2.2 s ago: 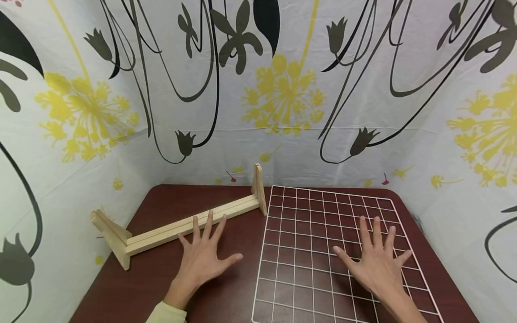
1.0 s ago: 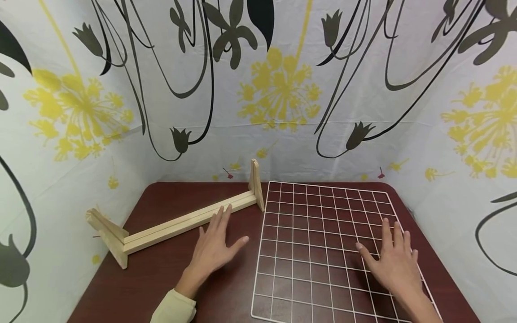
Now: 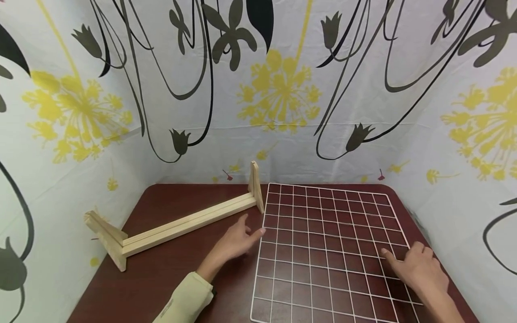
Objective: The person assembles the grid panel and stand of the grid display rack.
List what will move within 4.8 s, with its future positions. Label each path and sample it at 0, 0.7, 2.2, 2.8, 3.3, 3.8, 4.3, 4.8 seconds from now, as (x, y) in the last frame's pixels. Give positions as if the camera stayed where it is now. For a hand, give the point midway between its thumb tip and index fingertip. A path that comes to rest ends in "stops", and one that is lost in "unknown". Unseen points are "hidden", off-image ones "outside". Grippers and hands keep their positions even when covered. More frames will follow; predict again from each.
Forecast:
white wire grid panel: (333, 242) (333, 242) (334, 243) (335, 242) (337, 233) (336, 226) (334, 217) (324, 202)
left hand: (259, 220) (265, 223) (268, 229) (268, 228) (269, 218) (266, 210) (254, 199) (239, 185)
right hand: (405, 249) (411, 252) (427, 260) (421, 260) (427, 254) (431, 247) (431, 236) (425, 215)

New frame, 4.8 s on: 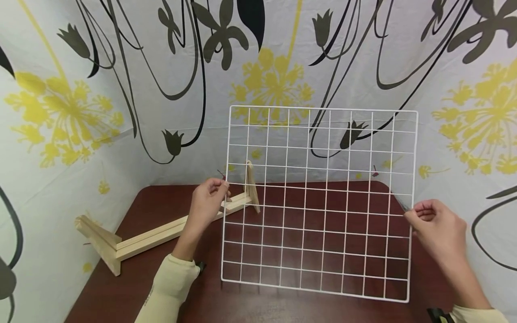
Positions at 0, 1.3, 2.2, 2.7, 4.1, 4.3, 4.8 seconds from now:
white wire grid panel: (318, 200) (298, 179) (296, 181) (298, 180) (308, 186) (306, 185) (304, 183)
left hand: (233, 185) (211, 169) (208, 173) (209, 172) (210, 176) stops
right hand: (417, 211) (404, 191) (399, 189) (400, 190) (290, 176) (292, 171) (294, 168)

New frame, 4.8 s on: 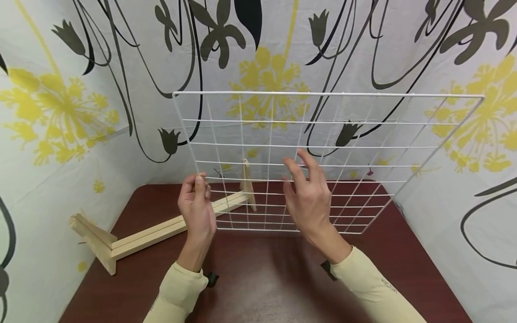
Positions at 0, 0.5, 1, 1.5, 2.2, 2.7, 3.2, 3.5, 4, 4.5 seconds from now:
white wire grid panel: (301, 181) (303, 181) (304, 178) (301, 180) (296, 178) (297, 177) (298, 177) (297, 177) (296, 178) (293, 165)
wooden stand: (179, 225) (179, 225) (179, 225) (179, 225) (186, 220) (205, 209) (233, 202) (246, 200) (255, 200) (254, 200)
left hand: (207, 177) (211, 180) (145, 176) (78, 202) (89, 206) (123, 185) (159, 172) (177, 169) (188, 168) (187, 168)
right hand: (290, 166) (293, 167) (297, 164) (296, 165) (291, 164) (292, 163) (294, 163) (293, 163) (290, 166) (288, 153)

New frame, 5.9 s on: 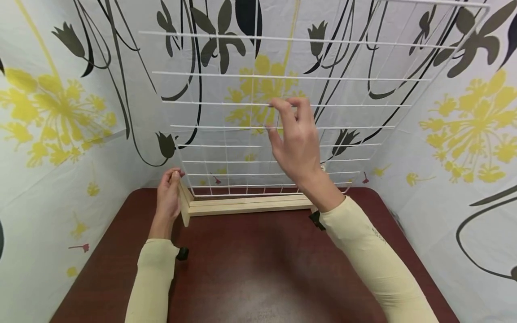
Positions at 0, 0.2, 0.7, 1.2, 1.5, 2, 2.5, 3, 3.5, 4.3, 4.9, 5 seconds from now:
white wire grid panel: (283, 127) (278, 114) (261, 92) (255, 94) (253, 94) (251, 99) (251, 100) (250, 102) (247, 106) (245, 109) (249, 118) (248, 118)
right hand: (274, 113) (273, 99) (255, 72) (248, 75) (245, 79) (239, 83) (240, 85) (238, 86) (232, 92) (229, 97) (237, 105) (237, 106)

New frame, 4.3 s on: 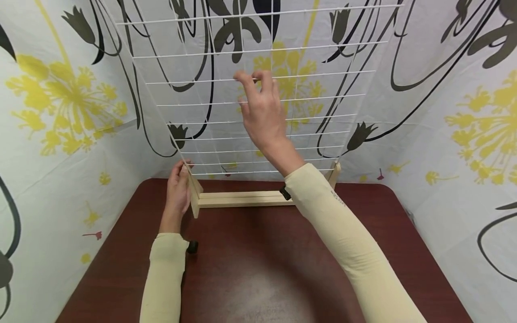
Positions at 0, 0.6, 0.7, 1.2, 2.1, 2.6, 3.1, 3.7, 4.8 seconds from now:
white wire grid panel: (259, 101) (263, 111) (262, 111) (262, 111) (263, 111) (262, 112) (263, 112) (263, 112) (263, 120)
left hand: (192, 163) (192, 163) (192, 162) (193, 162) (181, 134) (180, 106) (178, 103) (178, 105) (180, 114)
right hand: (244, 87) (251, 97) (251, 97) (251, 99) (250, 100) (255, 100) (371, 72) (365, 94) (360, 102)

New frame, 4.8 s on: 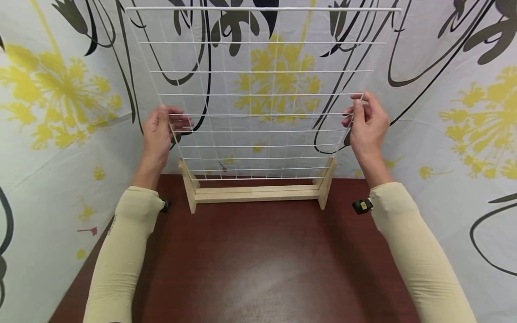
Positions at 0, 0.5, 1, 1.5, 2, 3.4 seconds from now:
white wire grid panel: (261, 115) (260, 116) (261, 118) (260, 130) (262, 136) hidden
left hand: (177, 109) (178, 110) (179, 112) (182, 121) (185, 127) unknown
right hand: (358, 97) (358, 99) (356, 102) (351, 113) (348, 123) unknown

